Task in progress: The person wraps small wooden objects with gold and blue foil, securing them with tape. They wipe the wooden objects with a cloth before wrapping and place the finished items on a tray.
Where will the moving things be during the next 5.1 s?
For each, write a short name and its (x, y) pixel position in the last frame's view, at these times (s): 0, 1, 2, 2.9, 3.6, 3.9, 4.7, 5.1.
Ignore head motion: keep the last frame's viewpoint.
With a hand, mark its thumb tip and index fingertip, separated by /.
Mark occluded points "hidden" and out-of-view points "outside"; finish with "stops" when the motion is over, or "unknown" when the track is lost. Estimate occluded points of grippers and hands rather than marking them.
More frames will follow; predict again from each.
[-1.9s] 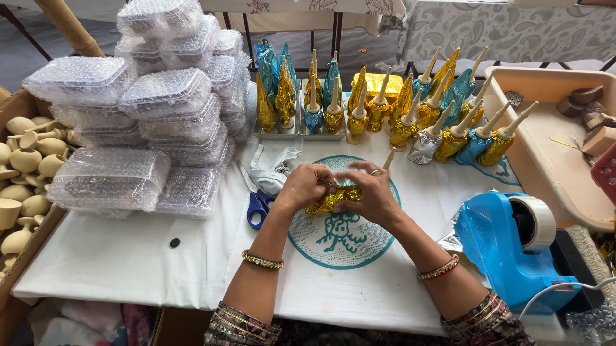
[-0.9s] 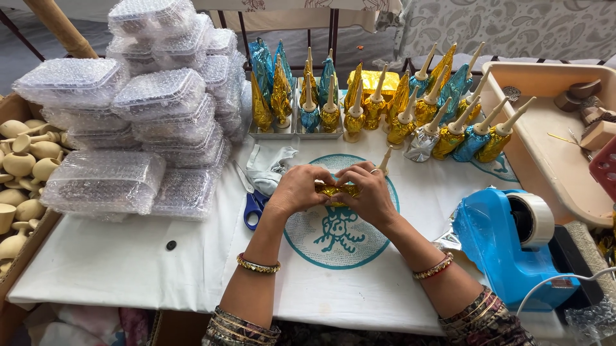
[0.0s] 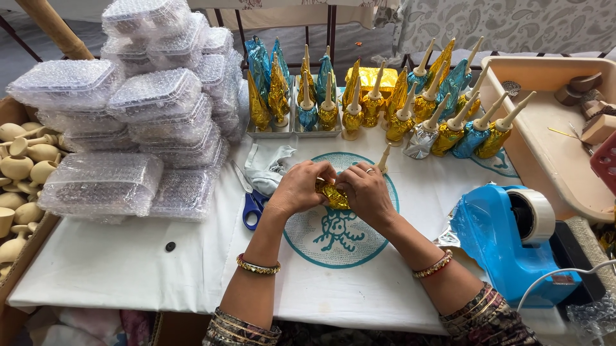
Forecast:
gold foil-wrapped wooden pot: (334, 195) (328, 190) (339, 190) (343, 187) (342, 171) (343, 165) (338, 166) (338, 169)
left hand: (327, 201)/(332, 179) (311, 173)/(303, 169) (338, 195)/(339, 176) (341, 191)/(338, 179) (342, 180)/(335, 169) (336, 167)/(337, 159) (351, 181)/(342, 153) (351, 185)/(341, 155)
right hand: (338, 184)/(341, 183) (329, 205)/(337, 186) (334, 202)/(337, 180) (355, 185)/(354, 181) (355, 178)/(355, 164) (346, 180)/(353, 159) (351, 178)/(352, 165) (352, 175)/(358, 161)

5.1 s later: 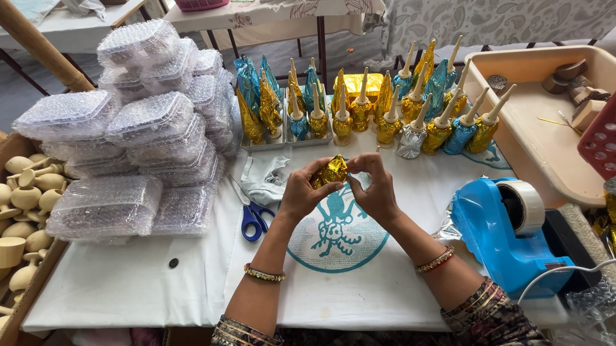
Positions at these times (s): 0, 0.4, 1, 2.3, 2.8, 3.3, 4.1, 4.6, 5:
gold foil-wrapped wooden pot: (330, 173) (329, 175) (328, 174) (327, 185) (327, 183) (329, 180) (336, 179) (334, 178) (338, 184)
left hand: (344, 188)/(333, 159) (345, 189)/(335, 161) (343, 188)/(334, 158) (333, 189)/(335, 168) (330, 181)/(335, 168) (334, 179)/(335, 165) (330, 178)/(331, 158) (331, 180)/(330, 159) (336, 185)/(336, 164)
right hand: (345, 178)/(349, 163) (344, 180)/(342, 171) (336, 185)/(340, 166) (334, 195)/(345, 170) (332, 193)/(344, 170) (331, 188)/(339, 161) (339, 187)/(341, 160) (350, 180)/(354, 149) (365, 165)/(369, 164)

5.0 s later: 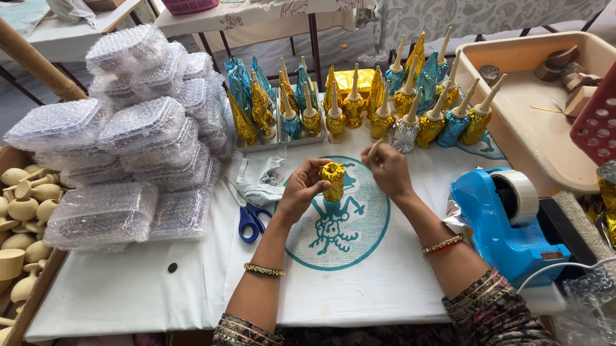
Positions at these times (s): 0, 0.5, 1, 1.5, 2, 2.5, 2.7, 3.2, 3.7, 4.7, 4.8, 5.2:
pointed wooden lid: (372, 153) (347, 168) (340, 165) (331, 162) (331, 154) (332, 154) (332, 152) (320, 147) (323, 149) (340, 152) (343, 152) (332, 145)
left hand: (330, 182)/(330, 162) (340, 194)/(338, 173) (340, 192)/(340, 172) (336, 190)/(338, 171) (334, 184)/(337, 168) (335, 181)/(338, 166) (334, 181)/(338, 169) (328, 175)/(327, 158) (327, 177)/(331, 160) (333, 184)/(331, 178) (334, 183)/(332, 178) (336, 179)/(336, 176)
right hand: (360, 162)/(363, 160) (341, 175)/(342, 166) (337, 174)/(337, 168) (335, 174)/(335, 149) (334, 203)/(322, 166) (329, 197)/(323, 168) (330, 196)/(323, 167) (336, 191)/(335, 156) (345, 181)/(340, 160) (345, 181)/(338, 171) (346, 181)/(339, 171) (348, 176)/(342, 169)

